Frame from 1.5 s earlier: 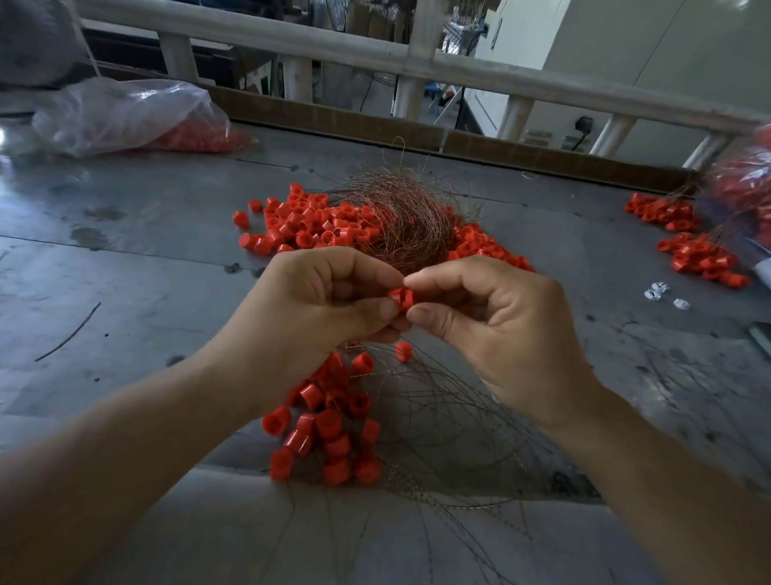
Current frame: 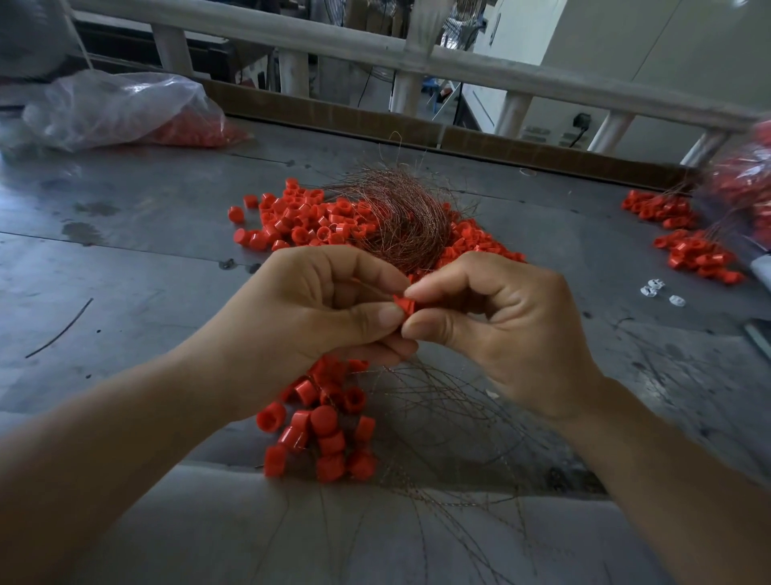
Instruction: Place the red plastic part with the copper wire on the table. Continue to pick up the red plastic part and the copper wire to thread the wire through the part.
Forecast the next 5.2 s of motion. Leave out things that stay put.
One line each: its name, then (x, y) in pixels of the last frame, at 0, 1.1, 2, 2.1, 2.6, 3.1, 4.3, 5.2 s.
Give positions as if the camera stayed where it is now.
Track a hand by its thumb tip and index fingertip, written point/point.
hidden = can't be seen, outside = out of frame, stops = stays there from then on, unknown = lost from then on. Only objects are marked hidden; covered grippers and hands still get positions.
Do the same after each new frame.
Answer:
red plastic cap with copper wire: (404, 306) (410, 319) (306, 251) (322, 321) (322, 333) stops
red plastic cap: hidden hidden hidden hidden hidden (300, 260) (355, 261) (391, 276)
left hand: (400, 330)/(421, 304) (451, 347)/(431, 254) (382, 319)/(361, 282) (373, 310)/(361, 286) (353, 294)/(336, 297) (311, 267)/(305, 245) (355, 270)/(360, 244) (400, 319)/(410, 270)
right hand: (394, 322)/(397, 273) (375, 328)/(383, 323) (414, 300)/(409, 300) (409, 313)/(409, 316) (384, 356)/(387, 349) (398, 367)/(397, 349) (418, 287)/(412, 279) (418, 268)/(426, 274)

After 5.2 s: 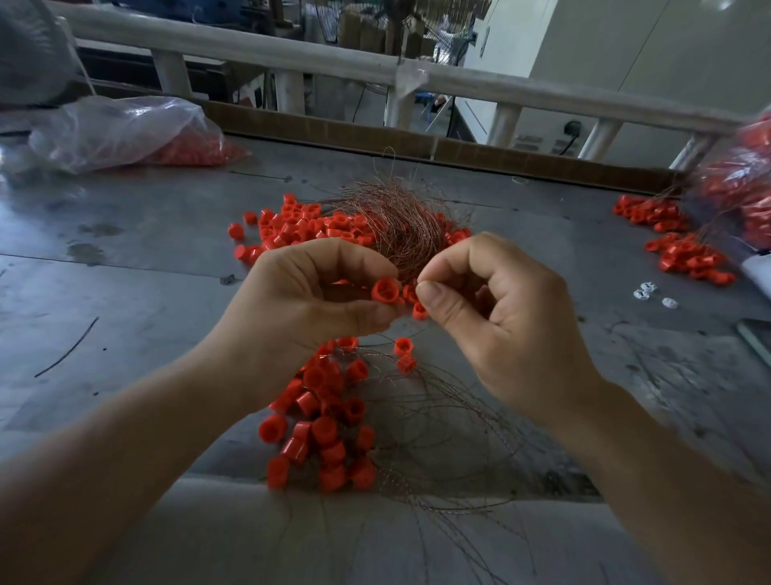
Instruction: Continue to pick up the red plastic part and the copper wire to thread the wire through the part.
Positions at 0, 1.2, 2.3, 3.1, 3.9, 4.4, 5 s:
red plastic cap: (385, 289) (395, 289) (390, 292) (391, 298) (393, 308) stops
small red plastic insert: hidden hidden hidden hidden (445, 286) (440, 283) (402, 304)
thin copper wire: (413, 286) (416, 291) (441, 330) (435, 342) hidden hidden hidden
left hand: (395, 330)/(403, 283) (377, 315)/(406, 286) (398, 322)/(406, 282) (386, 322)/(408, 287) (388, 330)/(421, 293) (385, 328)/(418, 292) (392, 328)/(414, 294)
right hand: (412, 280)/(419, 286) (417, 293)/(417, 299) (472, 276)/(471, 277) (467, 283)/(466, 276) (451, 282)/(436, 282) (443, 290)/(428, 281) (395, 325)/(393, 294)

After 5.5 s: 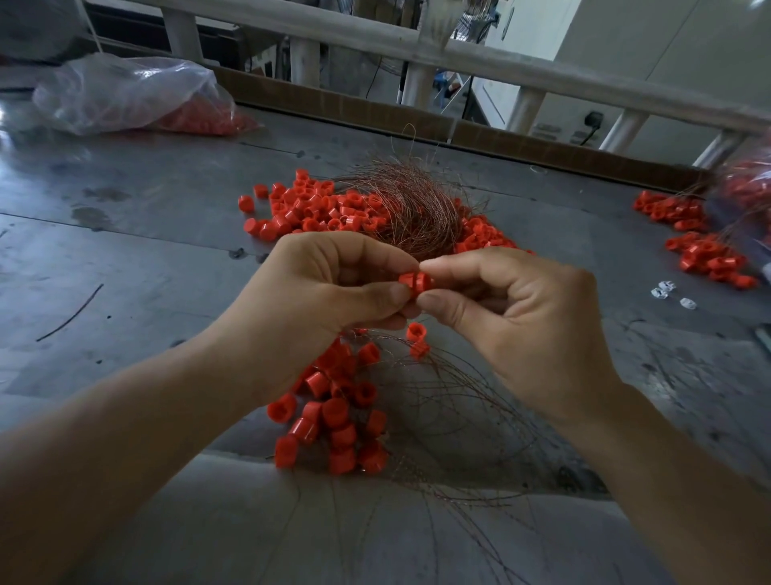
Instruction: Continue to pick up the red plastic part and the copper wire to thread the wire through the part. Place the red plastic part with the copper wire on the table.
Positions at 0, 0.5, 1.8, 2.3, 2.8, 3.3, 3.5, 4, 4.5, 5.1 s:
red plastic cap: (410, 283) (410, 293) (417, 316) (424, 322) (394, 283) (358, 236) (347, 255) (334, 381) stops
thin copper wire: hidden hidden hidden hidden hidden (439, 283) (431, 296) (407, 373) (410, 381) (410, 381)
left hand: (410, 308)/(437, 272) (411, 317)/(432, 283) (419, 338)/(435, 262) (445, 355)/(466, 245) (441, 325)/(453, 258) (353, 228)/(393, 209) (332, 227)/(378, 227) (273, 232)/(292, 208) (306, 237)/(310, 234) (335, 251)/(348, 227)
right hand: (413, 291)/(414, 247) (413, 305)/(415, 267) (401, 328)/(383, 277) (406, 326)/(398, 320) (390, 326)/(389, 282) (434, 281)/(430, 284) (428, 297)/(423, 304) (395, 351)/(409, 360) (408, 330)/(414, 337) (440, 269)/(443, 244)

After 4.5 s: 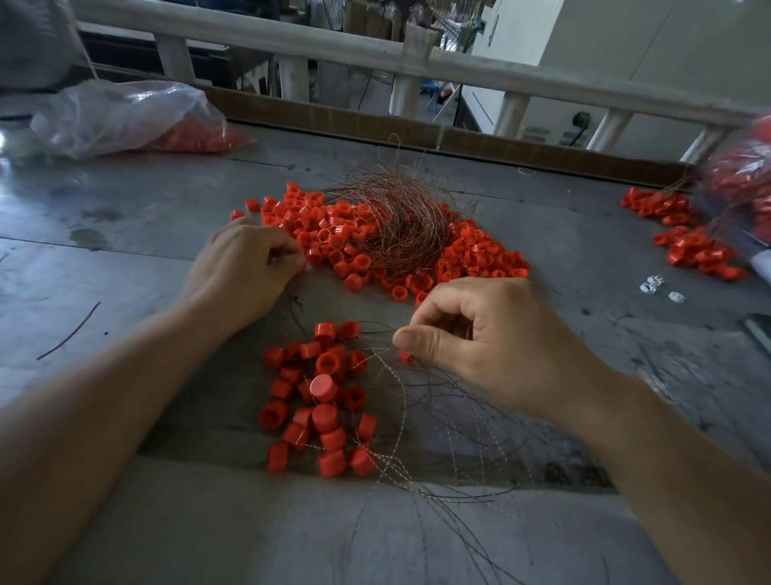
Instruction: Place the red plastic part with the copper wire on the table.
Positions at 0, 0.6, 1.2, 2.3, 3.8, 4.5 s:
red plastic cap: hidden (320, 254) (356, 272) (380, 275) (398, 283) (401, 274)
thin copper wire: hidden hidden (430, 232) (434, 257) (422, 288) (420, 287)
left hand: (298, 249)/(303, 246) (325, 262)/(337, 238) (352, 279)/(377, 259) (393, 299)/(403, 251) (383, 309)/(429, 256) (399, 298)/(422, 255)
right hand: (393, 336)/(403, 343) (429, 275)/(431, 251) (454, 222)/(442, 225) (438, 259)/(434, 248) (421, 287)/(418, 296) (413, 294)/(409, 292)

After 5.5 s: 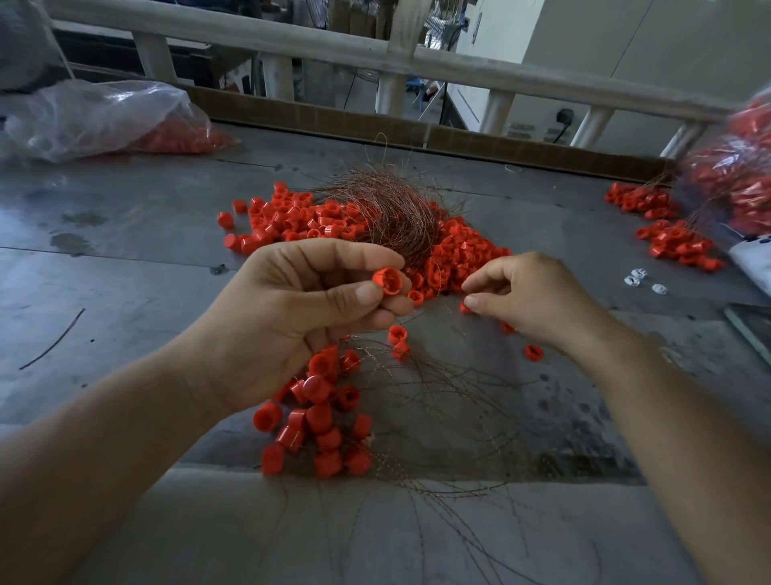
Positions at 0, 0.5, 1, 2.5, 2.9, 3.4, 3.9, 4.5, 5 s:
red plastic cap: (387, 281) (389, 286) (387, 292) (398, 309) (407, 309) (400, 314) (376, 289) (321, 363) (324, 364)
small red plastic insert: (466, 306) (441, 269) (398, 291) (405, 308) hidden hidden hidden hidden hidden
thin copper wire: hidden hidden hidden hidden hidden hidden hidden (403, 308) (394, 342)
left hand: (389, 308)/(408, 267) (379, 310)/(409, 282) (385, 316)/(410, 287) (408, 338)/(419, 308) (433, 336)/(432, 270) (435, 357)/(427, 233) (401, 300)/(416, 219) (319, 294)/(350, 262) (300, 280)/(328, 272)
right hand: (460, 297)/(456, 286) (439, 283)/(431, 253) (385, 309)/(387, 281) (385, 330)/(390, 292) (379, 322)/(379, 310) (373, 327)/(376, 323) (366, 324)/(354, 279) (394, 310)/(401, 321) (391, 342)/(394, 349)

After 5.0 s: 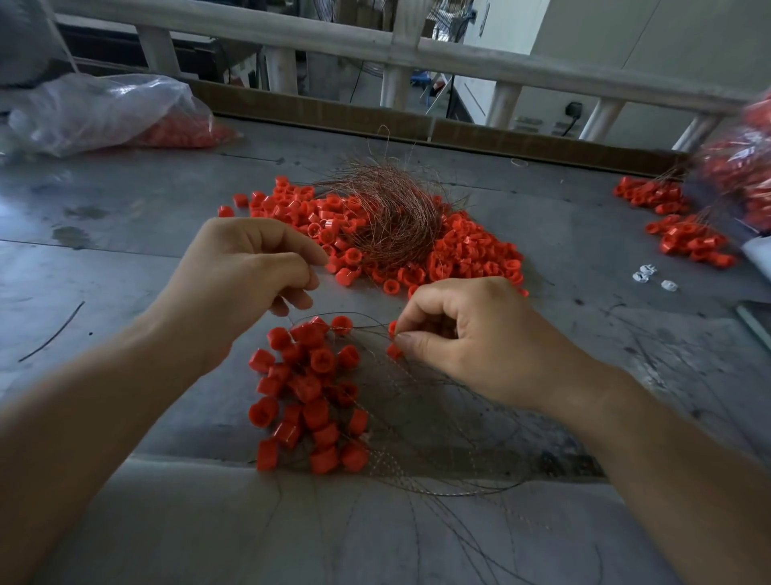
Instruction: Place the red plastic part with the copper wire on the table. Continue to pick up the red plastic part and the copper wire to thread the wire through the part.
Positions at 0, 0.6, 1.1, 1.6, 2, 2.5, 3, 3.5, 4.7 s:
red plastic cap: hidden hidden (294, 260) (320, 235) (345, 249) (377, 263) (374, 257) (384, 265) (397, 264)
thin copper wire: (394, 338) (386, 364) (386, 364) (386, 364) (386, 364) hidden hidden hidden hidden
thin copper wire: hidden hidden hidden hidden hidden hidden (427, 239) (418, 260) (417, 272)
left hand: (300, 274)/(326, 266) (288, 257)/(301, 216) (292, 261)/(298, 247) (318, 242)/(329, 216) (350, 259)/(363, 232) (383, 284)/(398, 242) (368, 282)/(398, 245) (370, 294)/(401, 263) (388, 301)/(415, 254)
right hand: (391, 338)/(393, 345) (385, 335)/(397, 336) (403, 301)/(419, 312) (408, 291)/(422, 304) (405, 298)/(421, 309) (389, 295)/(379, 254) (431, 236)/(437, 206) (425, 254)/(420, 252) (411, 276)/(409, 286)

